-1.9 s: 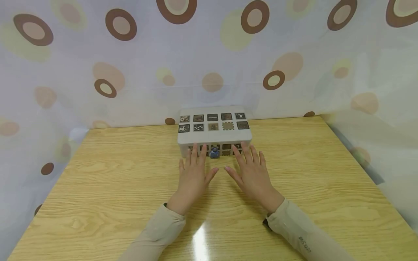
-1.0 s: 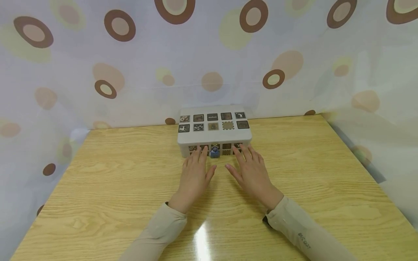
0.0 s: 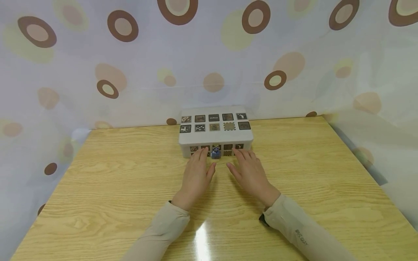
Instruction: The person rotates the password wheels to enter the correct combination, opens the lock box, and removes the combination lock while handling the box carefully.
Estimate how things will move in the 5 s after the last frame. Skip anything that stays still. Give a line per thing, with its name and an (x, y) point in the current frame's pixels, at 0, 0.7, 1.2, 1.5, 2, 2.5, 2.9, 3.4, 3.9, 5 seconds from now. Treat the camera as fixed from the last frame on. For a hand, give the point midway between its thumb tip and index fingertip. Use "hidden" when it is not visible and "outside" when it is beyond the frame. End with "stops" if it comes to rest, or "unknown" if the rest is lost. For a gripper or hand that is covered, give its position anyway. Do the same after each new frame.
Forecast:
right hand: (234, 156) (233, 155) (231, 156) (230, 155) (228, 154) stops

